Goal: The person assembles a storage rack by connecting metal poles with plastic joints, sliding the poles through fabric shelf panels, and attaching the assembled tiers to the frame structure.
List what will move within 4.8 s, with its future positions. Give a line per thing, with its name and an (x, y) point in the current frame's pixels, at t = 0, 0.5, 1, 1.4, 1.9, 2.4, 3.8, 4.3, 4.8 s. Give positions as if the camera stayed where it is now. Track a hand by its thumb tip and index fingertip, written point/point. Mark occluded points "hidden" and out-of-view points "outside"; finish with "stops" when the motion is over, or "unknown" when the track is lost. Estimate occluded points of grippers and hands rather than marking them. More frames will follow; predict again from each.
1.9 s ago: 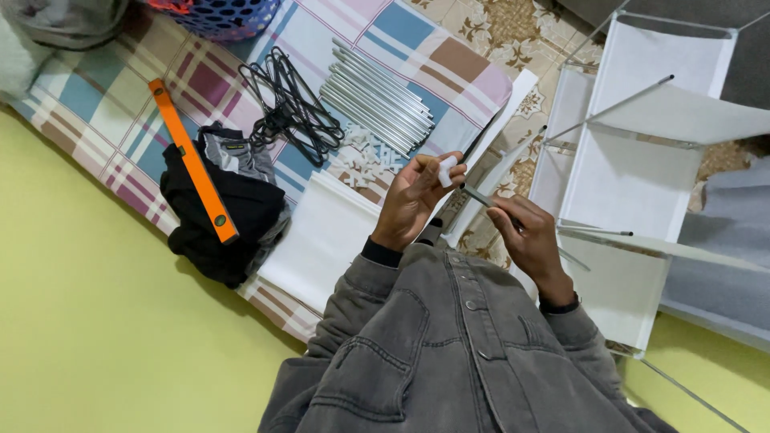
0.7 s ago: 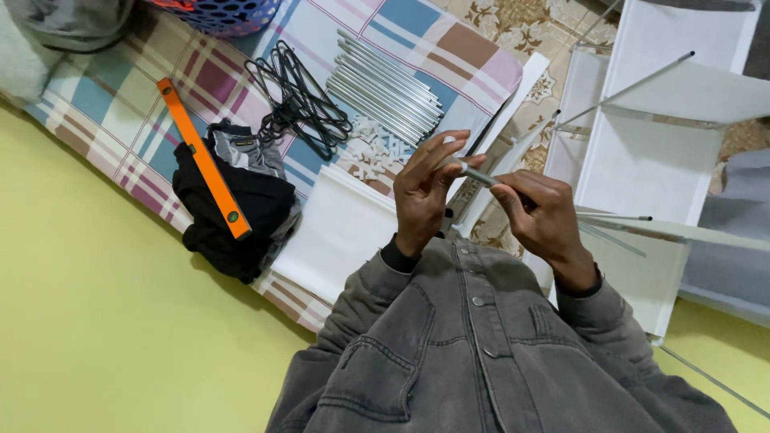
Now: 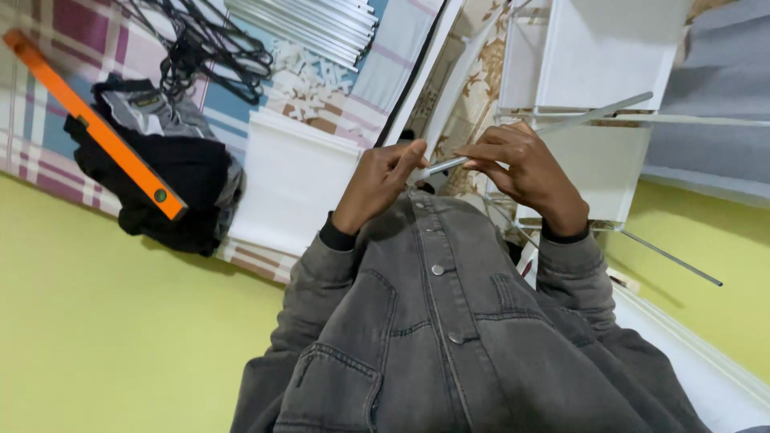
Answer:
silver metal pole: (537, 133) (517, 181) (527, 184) (515, 178) (460, 164) (359, 176) (302, 175) (298, 170) (328, 128)
white plastic joint: (416, 173) (397, 179) (388, 185) (386, 194) (309, 198) (255, 201) (218, 211) (215, 206) (221, 149)
white plastic joint: hidden hidden hidden hidden hidden hidden (378, 129) (380, 106) (443, 114)
left hand: (421, 147)/(425, 163) (380, 107)/(427, 117) (367, 110)/(428, 129) (378, 128)/(421, 155) (358, 146)/(342, 175) (212, 174)/(244, 186) (320, 159)/(326, 163) (316, 152)/(322, 155) (355, 115)/(358, 117)
right hand: (466, 171)/(458, 152) (446, 191)/(437, 172) (434, 193)/(433, 178) (415, 197)/(419, 186) (416, 183)/(412, 165) (434, 162)/(431, 150) (376, 133)/(381, 121) (385, 100)/(382, 105) (454, 117)/(450, 116)

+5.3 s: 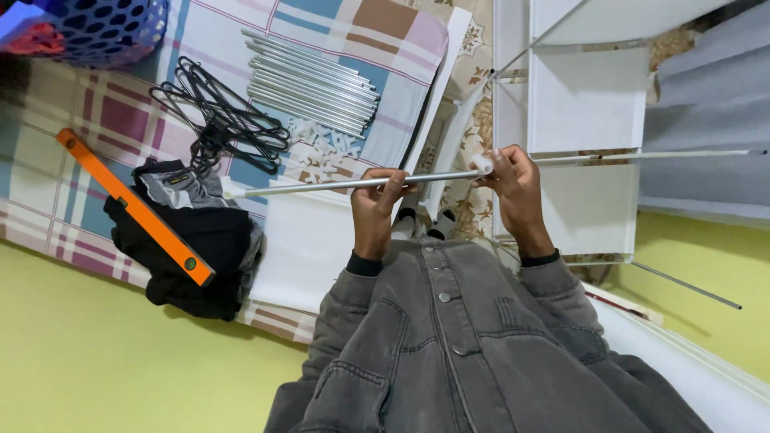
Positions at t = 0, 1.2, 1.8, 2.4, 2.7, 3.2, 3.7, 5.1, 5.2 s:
silver metal pole: (361, 183) (352, 177) (362, 178) (375, 176) (367, 178) (370, 175) (402, 180) (495, 201) (498, 204)
white plastic joint: (232, 190) (215, 194) (225, 187) (235, 175) (218, 189) (220, 173) (266, 178) (359, 202) (360, 205)
white plastic joint: (482, 165) (489, 156) (492, 167) (516, 170) (516, 167) (515, 172) (540, 179) (630, 197) (633, 198)
left hand: (399, 176)/(401, 176) (390, 167)/(393, 166) (394, 172)/(397, 171) (405, 173)/(412, 170) (411, 171)/(413, 169) (412, 171)/(416, 169) (439, 179)/(446, 172) (367, 155)/(366, 181) (366, 158)/(363, 188)
right hand: (497, 151)/(488, 163) (515, 137)/(475, 134) (504, 151)/(485, 162) (537, 145)/(515, 162) (537, 147)/(518, 161) (537, 150)/(516, 164) (538, 162)/(541, 171) (653, 165)/(633, 188) (659, 167)/(636, 189)

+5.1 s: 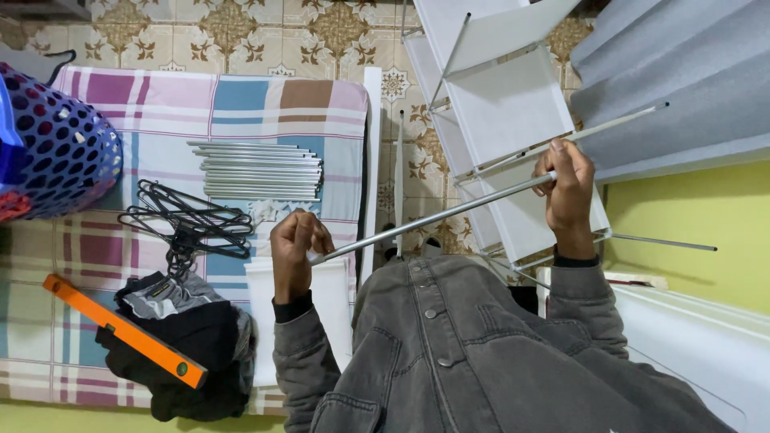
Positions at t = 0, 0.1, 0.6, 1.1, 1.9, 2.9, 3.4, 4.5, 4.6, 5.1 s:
silver metal pole: (436, 218) (438, 220) (444, 218) (444, 214) (468, 164) (483, 132) (465, 157) (407, 191) (400, 195) (425, 187)
white plastic joint: (314, 259) (315, 261) (325, 261) (328, 256) (359, 211) (385, 182) (360, 199) (296, 243) (289, 250) (307, 250)
white plastic joint: (553, 176) (556, 176) (564, 172) (563, 170) (575, 115) (576, 83) (566, 118) (519, 134) (509, 134) (532, 129)
left hand: (307, 215)/(316, 238) (305, 218)/(314, 245) (321, 209)/(323, 241) (319, 204)/(321, 237) (351, 156)/(357, 191) (385, 134)/(384, 167) (316, 152)/(331, 176) (258, 218)/(301, 223) (254, 221)/(295, 237) (256, 237)/(318, 236)
right hand: (559, 143)/(553, 167) (565, 142)/(556, 167) (581, 136)/(565, 164) (576, 135)/(560, 162) (588, 81)/(570, 105) (587, 51)/(577, 77) (576, 85)/(559, 106) (536, 110)/(494, 127) (527, 109)/(488, 129) (543, 103)/(529, 117)

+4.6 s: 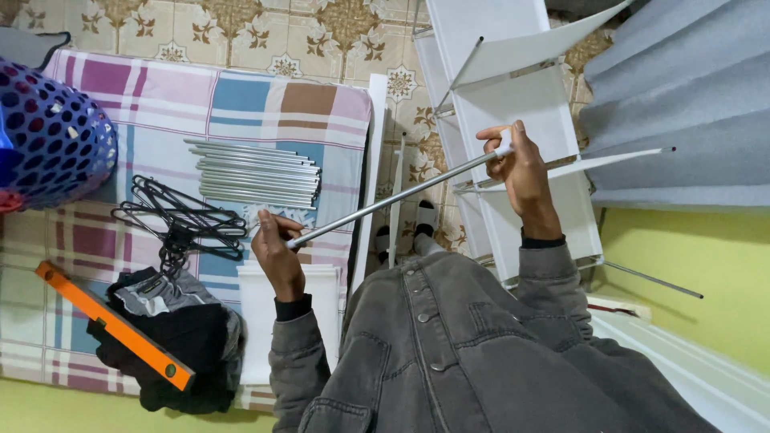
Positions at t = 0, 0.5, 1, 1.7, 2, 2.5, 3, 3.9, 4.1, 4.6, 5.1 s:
silver metal pole: (398, 197) (422, 191) (431, 183) (399, 205) (394, 205) (391, 206) (381, 213) (399, 198) (388, 189) (370, 183) (378, 191)
white plastic joint: (290, 244) (307, 246) (316, 229) (290, 243) (286, 244) (301, 257) (307, 272) (380, 262) (377, 260) hidden hidden
white plastic joint: (505, 144) (528, 140) (536, 140) (505, 167) (499, 166) (477, 154) (454, 154) (418, 139) (399, 122) (373, 132) (384, 143)
left hand: (258, 215)/(296, 232) (260, 232)/(318, 232) (308, 211)/(325, 216) (275, 216)/(284, 246) (276, 218)/(284, 243) (287, 236)/(295, 261) (297, 254)/(310, 269) (380, 262)/(380, 266) (380, 253)/(380, 255) (364, 219)/(372, 222) (371, 226)/(380, 230)
right hand: (523, 122)/(485, 137) (539, 116)/(526, 128) (551, 114)/(535, 126) (509, 139)/(503, 161) (505, 139)/(502, 160) (486, 131)/(468, 135) (457, 140)/(451, 137) (411, 137)/(414, 132) (388, 156)/(387, 158) (396, 148)/(401, 140) (396, 149)/(395, 139)

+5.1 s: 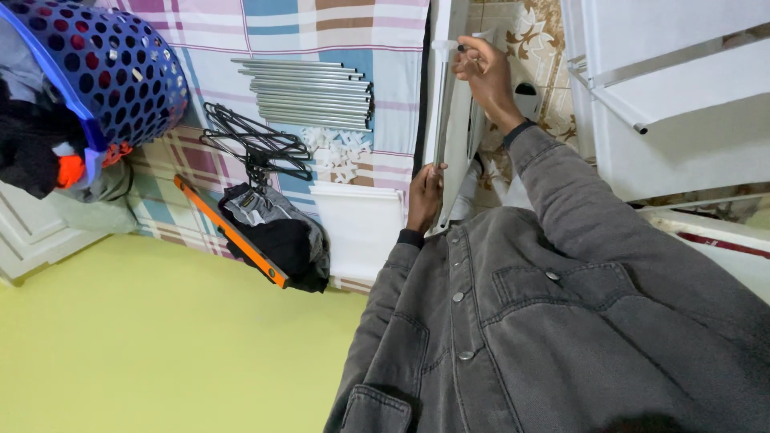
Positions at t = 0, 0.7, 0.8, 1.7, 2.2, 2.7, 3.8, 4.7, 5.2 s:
silver metal pole: (440, 120) (446, 122) (446, 122) (448, 123) (451, 120) (452, 118) (456, 125) (433, 137) (415, 133)
white plastic joint: hidden hidden hidden hidden hidden hidden (443, 187) (432, 196) (422, 192)
white fabric shelf panel with poles: (463, 132) (467, 134) (466, 134) (458, 131) (456, 128) (454, 126) (442, 129) (443, 134) (436, 130)
left hand: (435, 167)/(447, 167) (439, 170)/(448, 169) (440, 170)/(448, 170) (441, 169)/(450, 171) (443, 167)/(451, 167) (447, 165)/(455, 166) (440, 190)/(444, 187) (429, 190)/(438, 189) (432, 194)/(428, 190)
right hand: (461, 56)/(459, 37) (470, 55)/(463, 37) (472, 48)/(461, 37) (456, 45)/(455, 44) (461, 42)/(454, 43) (466, 39)/(456, 37) (469, 185)/(470, 180) (443, 198)/(441, 186) (440, 192)/(438, 186)

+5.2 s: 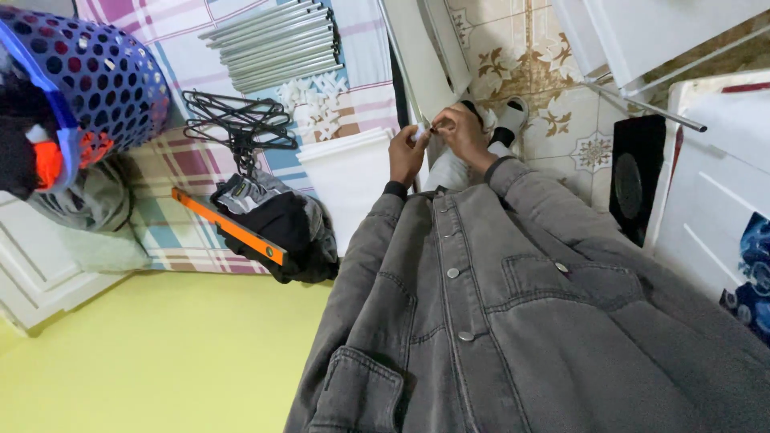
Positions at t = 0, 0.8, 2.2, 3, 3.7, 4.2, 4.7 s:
silver metal pole: (401, 66) (408, 66) (406, 61) (409, 49) (443, 48) (455, 51) (461, 48)
white plastic joint: (419, 132) (427, 130) (429, 127) (436, 129) (459, 123) (465, 123) (472, 121)
white fabric shelf panel with poles: (423, 60) (431, 62) (429, 56) (430, 46) (436, 56) stops
left hand: (429, 132)/(425, 130) (425, 127)/(427, 124) (427, 126)/(429, 124) (439, 128)/(439, 130) (461, 122)/(458, 123) (469, 119)/(466, 122) (475, 119)/(470, 124)
right hand: (437, 129)/(434, 122) (438, 126)/(437, 120) (440, 124)/(440, 119) (446, 129)/(447, 123) (458, 116)/(460, 123) (463, 111)/(466, 117) (468, 110)/(470, 114)

